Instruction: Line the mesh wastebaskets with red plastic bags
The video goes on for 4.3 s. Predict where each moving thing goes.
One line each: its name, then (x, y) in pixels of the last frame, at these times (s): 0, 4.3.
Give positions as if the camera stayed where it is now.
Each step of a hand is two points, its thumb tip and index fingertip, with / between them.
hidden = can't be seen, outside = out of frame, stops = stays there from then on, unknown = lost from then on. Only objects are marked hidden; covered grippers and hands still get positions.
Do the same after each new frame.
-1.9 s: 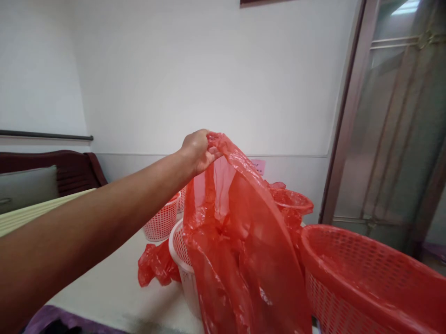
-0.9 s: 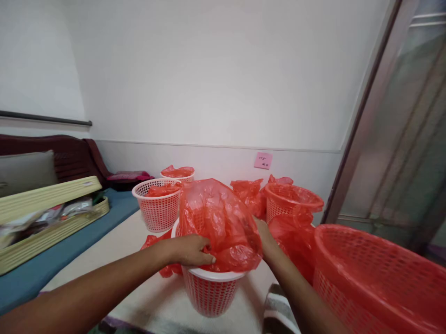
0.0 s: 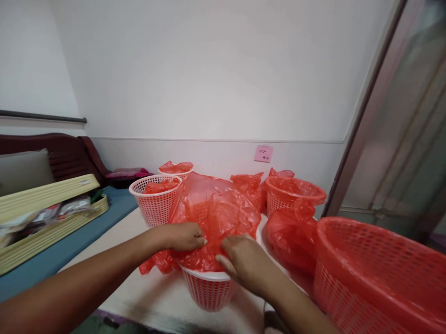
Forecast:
red plastic bag: (215, 218) (214, 245)
white mesh wastebasket: (211, 281) (213, 261)
left hand: (206, 242)/(196, 253) (216, 284)/(215, 285)
right hand: (218, 254)/(224, 256) (217, 298)/(220, 306)

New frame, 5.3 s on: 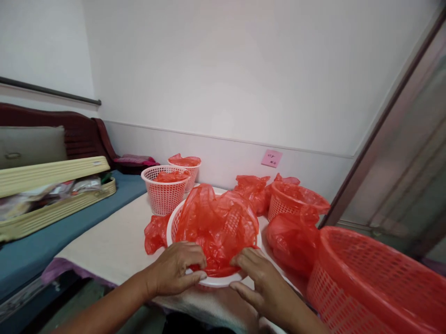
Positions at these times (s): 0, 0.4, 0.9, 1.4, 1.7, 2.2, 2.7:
red plastic bag: (216, 227) (217, 229) (223, 228) (224, 225) (221, 221) (220, 216) (219, 221)
left hand: (207, 276)/(203, 274) (200, 244)/(199, 253) (180, 225)/(182, 225) (194, 219)/(190, 221) (184, 214)/(182, 226) (185, 222)/(183, 225) (180, 229)/(181, 236)
right hand: (230, 285)/(233, 276) (233, 278)/(233, 263) (244, 278)/(239, 286) (245, 282)/(234, 270) (250, 273)/(240, 265) (218, 249)/(214, 238) (225, 260)/(225, 266)

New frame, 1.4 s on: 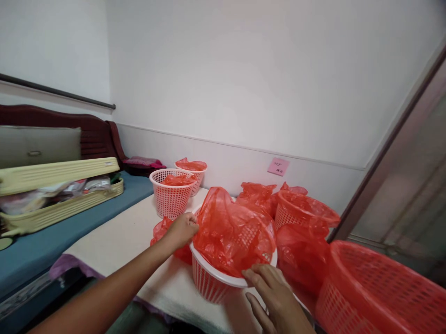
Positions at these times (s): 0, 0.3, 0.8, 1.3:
red plastic bag: (232, 232) (229, 228) (228, 222) (228, 227)
left hand: (202, 224)/(198, 226) (193, 218)/(191, 230) (193, 226)/(191, 229) (188, 233)/(189, 240)
right hand: (253, 293)/(242, 279) (258, 284)/(249, 274) (227, 256)/(222, 245) (233, 268)/(233, 274)

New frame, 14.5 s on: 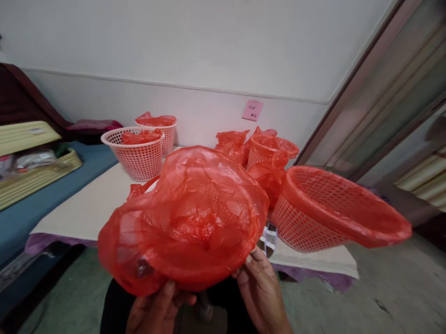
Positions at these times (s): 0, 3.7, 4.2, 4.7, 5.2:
red plastic bag: (192, 221) (187, 227) (183, 208) (187, 214) (190, 216)
white mesh wastebasket: (199, 237) (194, 244) (192, 223) (193, 228) (196, 230)
left hand: (175, 284)/(167, 275) (167, 284)/(156, 276) (159, 250)/(156, 244) (160, 261)/(160, 257) (159, 260)/(158, 254)
right hand: (246, 254)/(243, 249) (252, 248)/(252, 235) (250, 226)/(248, 222) (249, 234)/(246, 221) (241, 243)/(242, 227)

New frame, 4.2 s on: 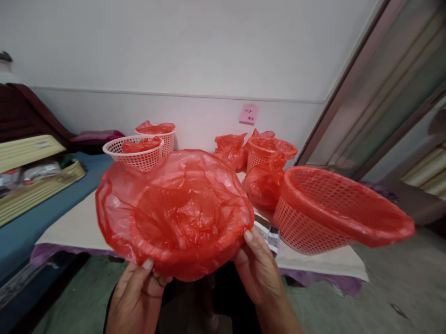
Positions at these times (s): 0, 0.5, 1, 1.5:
red plastic bag: (180, 213) (184, 218) (187, 221) (189, 225)
white mesh wastebasket: (188, 227) (190, 233) (193, 235) (188, 237)
left hand: (157, 255)/(154, 250) (157, 266)/(158, 262) (156, 265)/(157, 259) (141, 277)/(146, 265)
right hand: (246, 228)/(244, 224) (246, 236)/(242, 223) (238, 246)/(239, 230) (228, 258)/(231, 236)

